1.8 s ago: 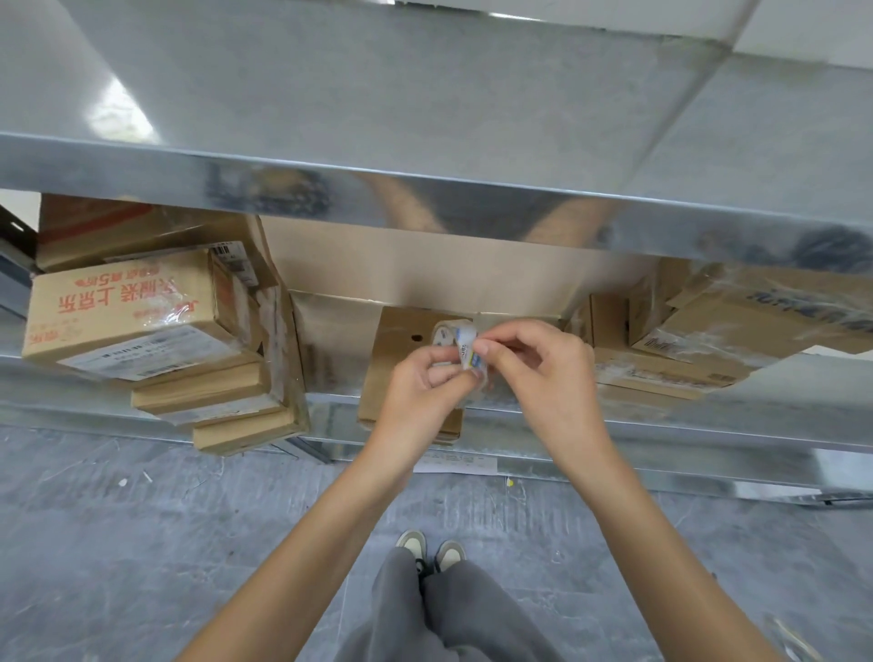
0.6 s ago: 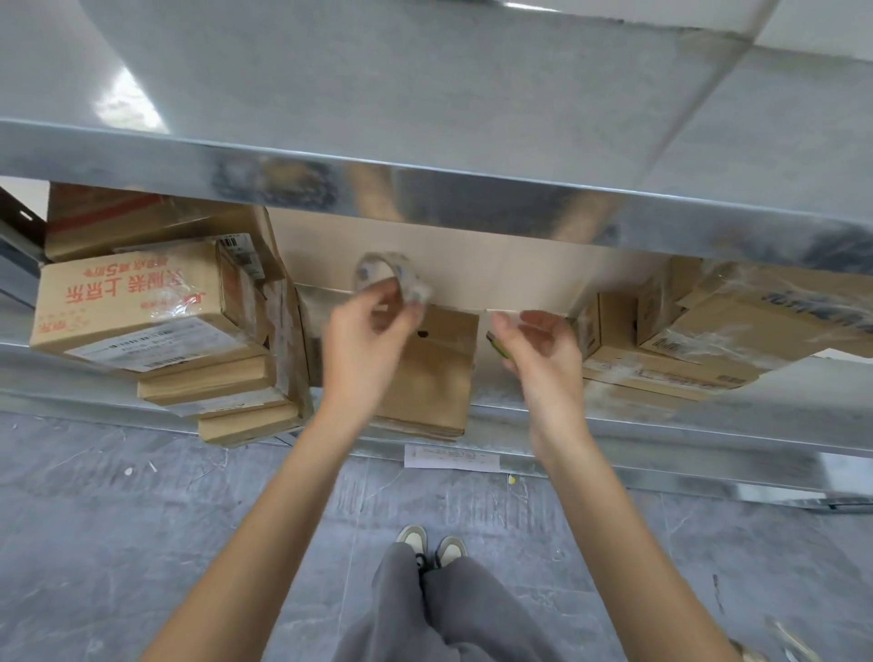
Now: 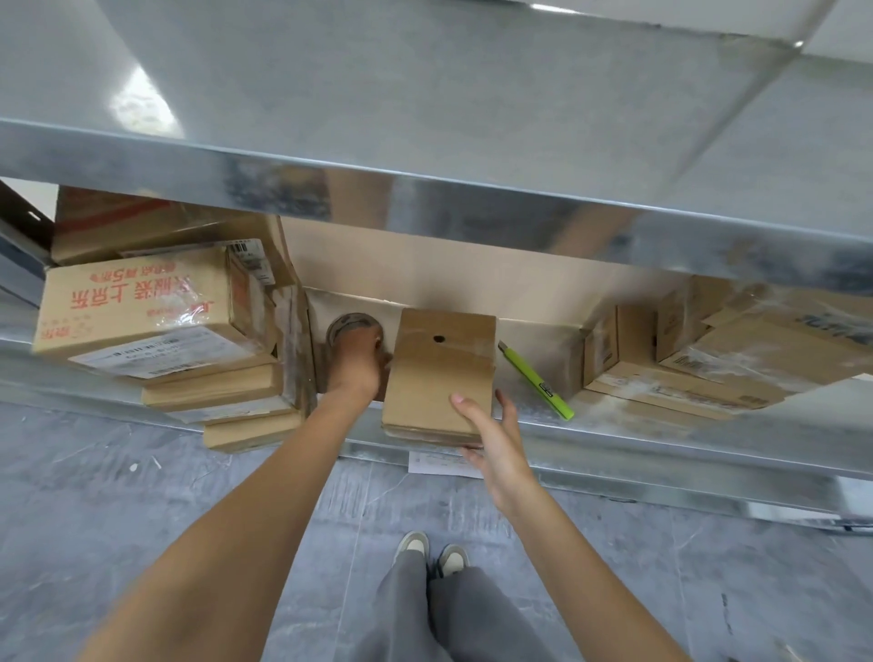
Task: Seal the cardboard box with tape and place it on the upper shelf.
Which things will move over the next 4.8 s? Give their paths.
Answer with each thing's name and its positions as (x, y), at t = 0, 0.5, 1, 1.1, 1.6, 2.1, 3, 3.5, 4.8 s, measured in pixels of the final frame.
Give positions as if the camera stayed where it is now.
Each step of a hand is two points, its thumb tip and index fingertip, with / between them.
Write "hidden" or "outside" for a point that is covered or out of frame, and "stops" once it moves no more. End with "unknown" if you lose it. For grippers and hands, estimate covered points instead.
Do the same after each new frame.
plain cardboard box with white and blue label: (439, 374) (461, 376) (460, 370) (461, 371) (458, 391) (447, 390) (464, 364) (454, 380) (457, 377)
left hand: (374, 344)/(378, 354) (425, 361)/(410, 339) (423, 360)/(412, 338) (424, 360)/(413, 337) (435, 341)/(415, 306) (419, 343)/(417, 352) (420, 317)/(397, 295) (415, 384)/(407, 349) (428, 389)/(403, 348)
right hand: (453, 398)/(491, 385) (459, 372)/(515, 331) (435, 371)/(465, 334) (440, 372)/(464, 334) (462, 449)/(479, 394) (453, 396)/(470, 355) (505, 374)/(524, 360) (426, 430)/(479, 366) (455, 430)/(472, 384)

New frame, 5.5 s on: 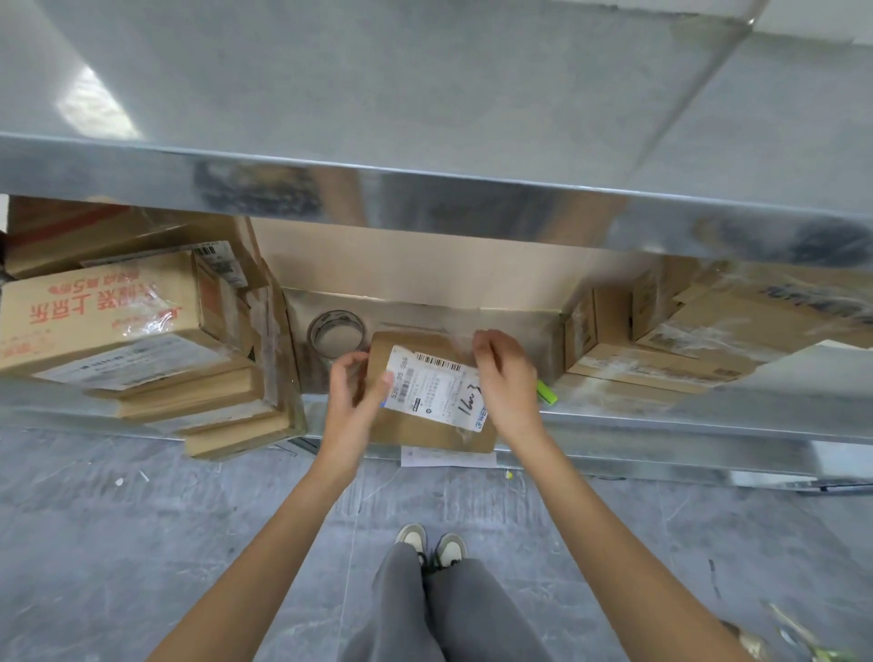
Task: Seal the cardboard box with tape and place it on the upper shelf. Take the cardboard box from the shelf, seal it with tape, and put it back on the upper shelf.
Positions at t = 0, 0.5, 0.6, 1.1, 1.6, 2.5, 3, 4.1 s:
plain cardboard box with white and blue label: (432, 390) (439, 373) (437, 370) (437, 365) (442, 366) (552, 360) outside outside
left hand: (394, 375)/(376, 355) (399, 358)/(371, 332) (400, 356)/(372, 330) (404, 356)/(377, 329) (393, 364)/(371, 363) (341, 436)/(432, 365) unknown
right hand: (482, 339)/(472, 354) (453, 430)/(459, 384) (454, 413)/(462, 370) (460, 335)/(488, 304) (521, 349)/(517, 352) outside/(825, 394) outside (221, 295)/(229, 252)

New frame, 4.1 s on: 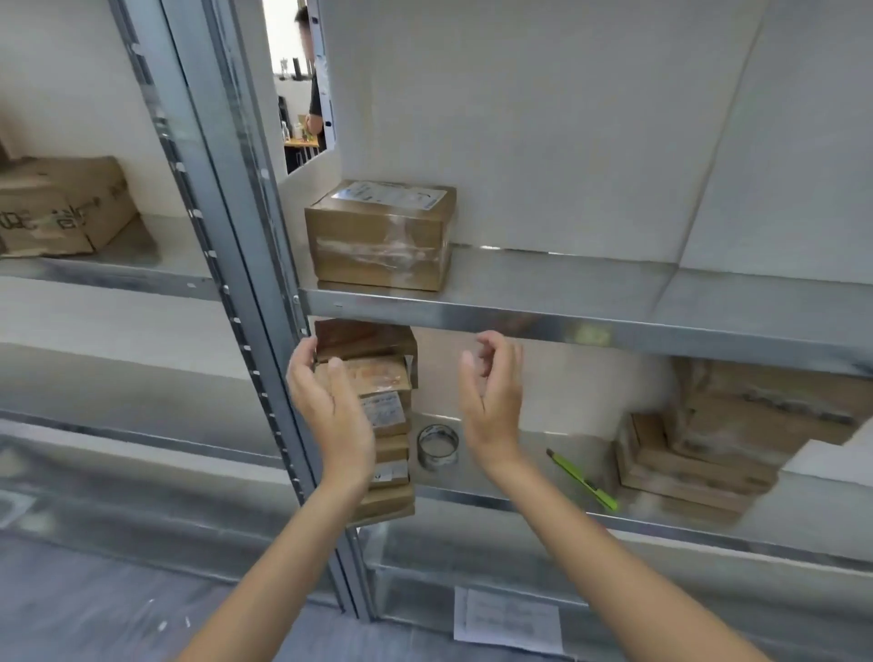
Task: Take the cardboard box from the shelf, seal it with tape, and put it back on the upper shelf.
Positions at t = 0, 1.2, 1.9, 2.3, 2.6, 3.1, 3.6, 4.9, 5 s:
roll of clear tape: (438, 445) (438, 445) (438, 445) (438, 445) (438, 445) (438, 445) (438, 445) (545, 437) (546, 436)
small cardboard box with red print: (371, 393) (536, 466) (532, 450) (528, 463) (522, 475) (525, 447) (524, 461) (521, 435) (521, 435)
left hand: (328, 359)/(312, 335) (490, 437)/(520, 444) (509, 437)/(514, 430) (499, 448)/(493, 441) (491, 470)/(484, 454) (488, 425)/(497, 426) (485, 443)/(487, 440) (553, 418)/(553, 420) (555, 419)/(554, 420)
right hand: (468, 351)/(472, 336) (577, 449)/(562, 459) (557, 454)/(552, 448) (555, 469)/(560, 454) (547, 489)/(554, 468) (555, 445)/(553, 432) (551, 462)/(555, 451) (557, 417)/(553, 404) (558, 417)/(554, 408)

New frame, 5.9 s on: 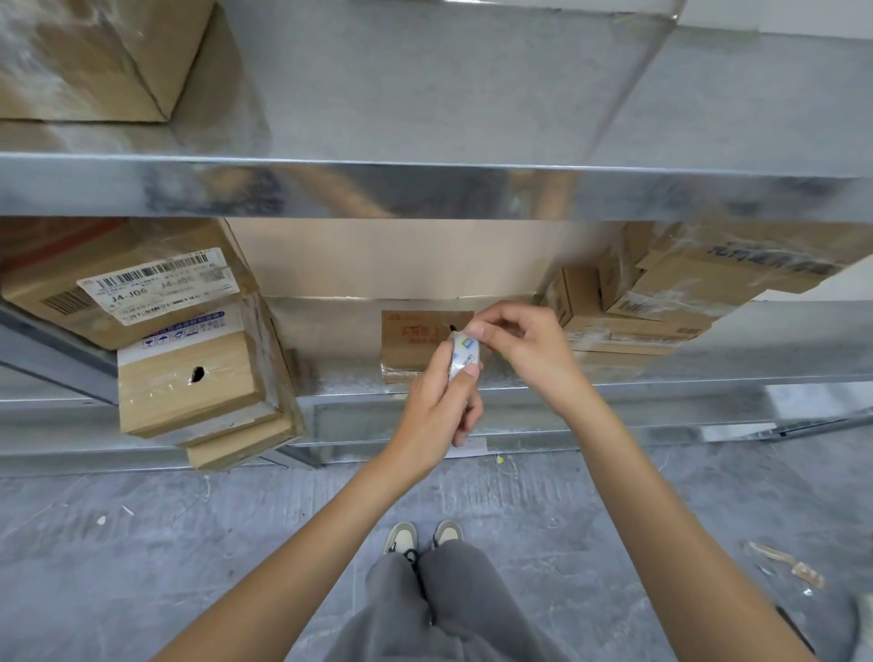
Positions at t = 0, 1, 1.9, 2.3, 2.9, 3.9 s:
roll of clear tape: (464, 358) (452, 415) (459, 400) (452, 397) (430, 405) (406, 388)
small cardboard box with red print: (420, 348) (420, 348) (420, 348) (431, 339) (432, 337) (429, 329)
left hand: (475, 364)/(482, 369) (460, 387)/(467, 434) (453, 378)/(469, 411) (457, 379)/(450, 380) (438, 389)/(417, 327) (432, 383)/(423, 319)
right hand: (474, 329)/(468, 329) (471, 299)/(473, 301) (452, 297)/(456, 295) (454, 309)/(454, 309) (463, 333)/(451, 318) (463, 379)/(432, 350)

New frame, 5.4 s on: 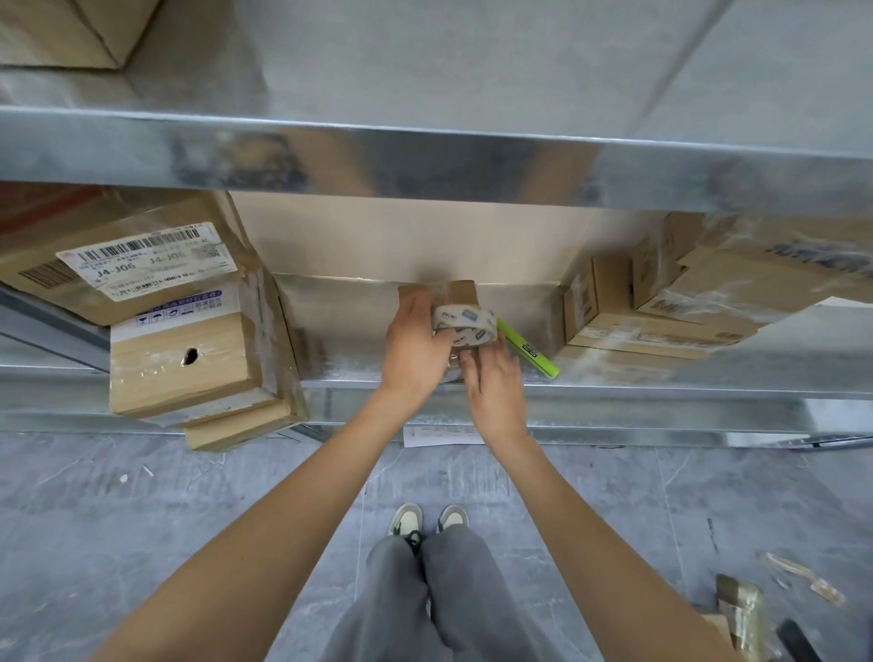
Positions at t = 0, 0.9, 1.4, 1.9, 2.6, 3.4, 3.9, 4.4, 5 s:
roll of clear tape: (465, 326) (378, 349) (378, 350) (379, 351) (447, 318) (377, 320) (378, 322) (450, 308) (460, 315)
left hand: (434, 334)/(441, 319) (339, 340)/(344, 331) (344, 354)/(350, 329) (359, 351)/(356, 327) (414, 310)/(422, 317) (357, 315)/(369, 321) (395, 331)/(402, 332) (434, 312)/(427, 314) (428, 309)/(438, 303)
right hand: (469, 353)/(476, 331) (466, 351)/(485, 320) (399, 369)/(427, 326) (403, 364)/(448, 315) (427, 347)/(438, 321) (398, 360)/(453, 310) (411, 345)/(423, 309) (459, 344)/(460, 328) (480, 349)/(481, 327)

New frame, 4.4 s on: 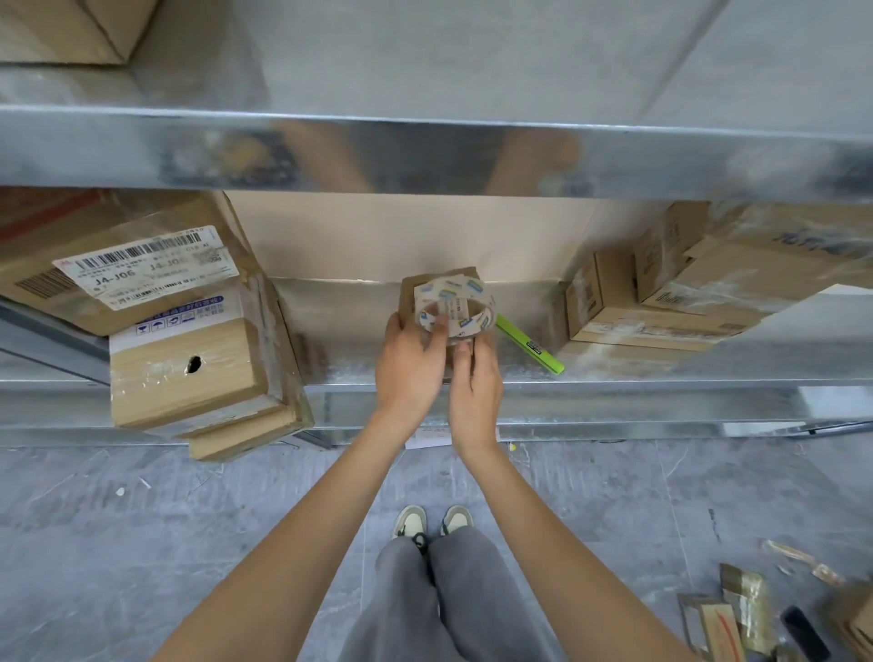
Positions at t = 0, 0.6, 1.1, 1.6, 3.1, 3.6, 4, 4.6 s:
roll of clear tape: (454, 307) (464, 314) (430, 319) (382, 324) (418, 293) (441, 303) (412, 321) (434, 334)
left hand: (439, 312)/(430, 314) (432, 309)/(442, 303) (394, 326)/(402, 291) (346, 328)/(351, 314) (391, 292)/(405, 300) (403, 299)/(416, 294) (388, 324)/(398, 308) (467, 304)/(439, 307)
right hand: (465, 343)/(464, 327) (485, 347)/(485, 326) (457, 353)/(488, 316) (455, 354)/(486, 316) (437, 324)/(440, 305) (469, 339)/(475, 310) (465, 340)/(475, 310) (457, 341)/(470, 304)

